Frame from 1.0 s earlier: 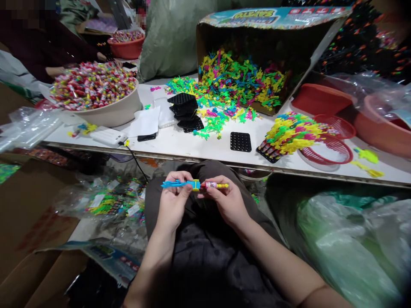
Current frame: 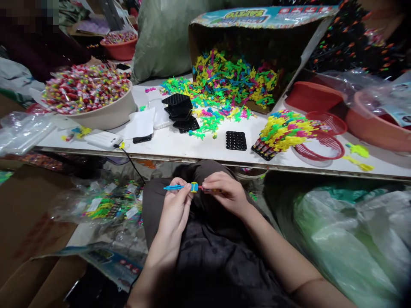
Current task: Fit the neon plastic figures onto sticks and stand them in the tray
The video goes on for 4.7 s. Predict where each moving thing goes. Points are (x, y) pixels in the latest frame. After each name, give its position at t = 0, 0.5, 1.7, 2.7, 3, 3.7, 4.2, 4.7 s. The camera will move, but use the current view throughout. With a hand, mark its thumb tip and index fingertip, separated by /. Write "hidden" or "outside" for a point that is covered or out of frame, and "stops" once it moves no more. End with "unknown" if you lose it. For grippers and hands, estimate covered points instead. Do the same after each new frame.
blue plastic figure on a striped stick: (193, 187) (213, 181) hidden hidden hidden hidden (254, 142) (257, 141)
left hand: (191, 185)/(182, 187) (217, 179)/(208, 179) (251, 154)/(252, 151) (253, 156)/(254, 153) (253, 156)/(255, 154) (256, 153)/(253, 150) (257, 150)/(255, 147) (258, 148)/(254, 144)
right hand: (208, 193)/(202, 189) (228, 192)/(222, 182) (284, 158)/(282, 160) (276, 158)/(275, 158) (274, 157)/(273, 158) (257, 157)/(255, 153) (266, 148)/(264, 145) (264, 148)/(262, 146)

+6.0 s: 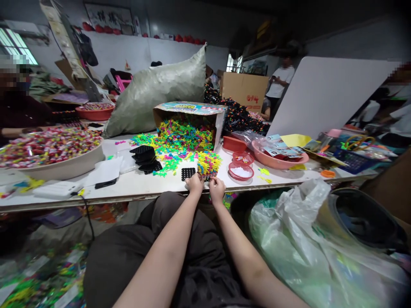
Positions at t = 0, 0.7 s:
right hand: (214, 180)/(210, 178) (220, 179)/(221, 169)

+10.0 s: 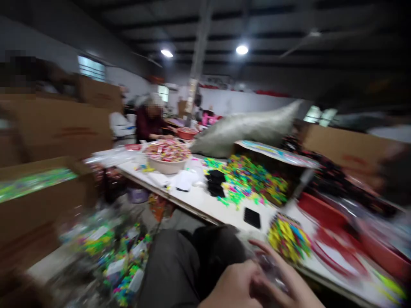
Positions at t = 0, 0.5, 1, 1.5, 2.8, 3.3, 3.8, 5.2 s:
black tray filled with neon figures on sticks: (288, 237) (288, 237) (288, 237) (288, 237) (293, 242) (293, 242) (293, 222) (294, 222)
clear plastic bag: (265, 261) (292, 275) (284, 164) (284, 191) (281, 207) (279, 208) (274, 205) (274, 203)
left hand: (266, 304)/(266, 291) (287, 299)/(277, 293) (275, 210)/(274, 207) (280, 200)/(277, 205) (272, 224)/(275, 211) (270, 224)/(273, 211) (273, 227)/(267, 214) (280, 230)/(280, 232)
right hand: (260, 281)/(251, 247) outside/(294, 249) (368, 213)/(348, 205) (322, 217)/(324, 220) (304, 237)/(301, 235) (299, 234)/(295, 233) (297, 235)/(294, 236) (300, 242)/(298, 241)

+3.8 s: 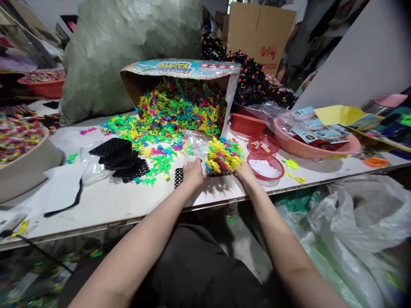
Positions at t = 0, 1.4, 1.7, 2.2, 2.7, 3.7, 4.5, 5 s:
black tray filled with neon figures on sticks: (224, 158) (224, 159) (223, 163) (226, 167) (221, 158) (217, 162) (218, 165) (218, 169)
clear plastic bag: (204, 147) (203, 145) (207, 144) (213, 148) (219, 150) (219, 167) (220, 177) (220, 185)
left hand: (208, 175)/(200, 162) (213, 176)/(215, 177) (212, 181)/(206, 172) (209, 176)/(205, 171) (205, 165)/(205, 162) (200, 165)/(199, 171) (208, 175)/(203, 179) (211, 185)/(211, 185)
right hand: (231, 166)/(229, 167) (234, 172)/(232, 171) (238, 172)/(237, 171) (243, 173)/(244, 170) (238, 167)/(237, 164) (236, 168)/(237, 170) (241, 175)/(240, 178) (238, 191)/(238, 183)

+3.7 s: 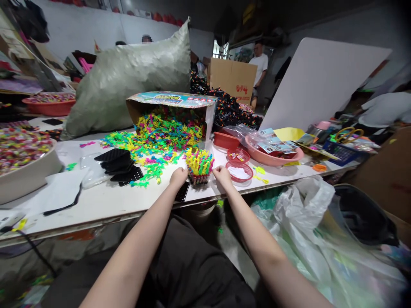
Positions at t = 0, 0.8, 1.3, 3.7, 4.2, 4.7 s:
black tray filled with neon figures on sticks: (199, 166) (200, 169) (199, 171) (198, 163) (200, 177) (200, 179)
clear plastic bag: (201, 171) (202, 178) (202, 184) (183, 160) (191, 157) (193, 157)
left hand: (187, 170)/(186, 175) (193, 177)/(189, 181) (195, 184)/(195, 185) unknown
right hand: (214, 171)/(215, 172) (218, 175)/(217, 178) (215, 188)/(216, 182) (207, 163)/(202, 165) (214, 166)/(209, 166) (214, 166)/(214, 165)

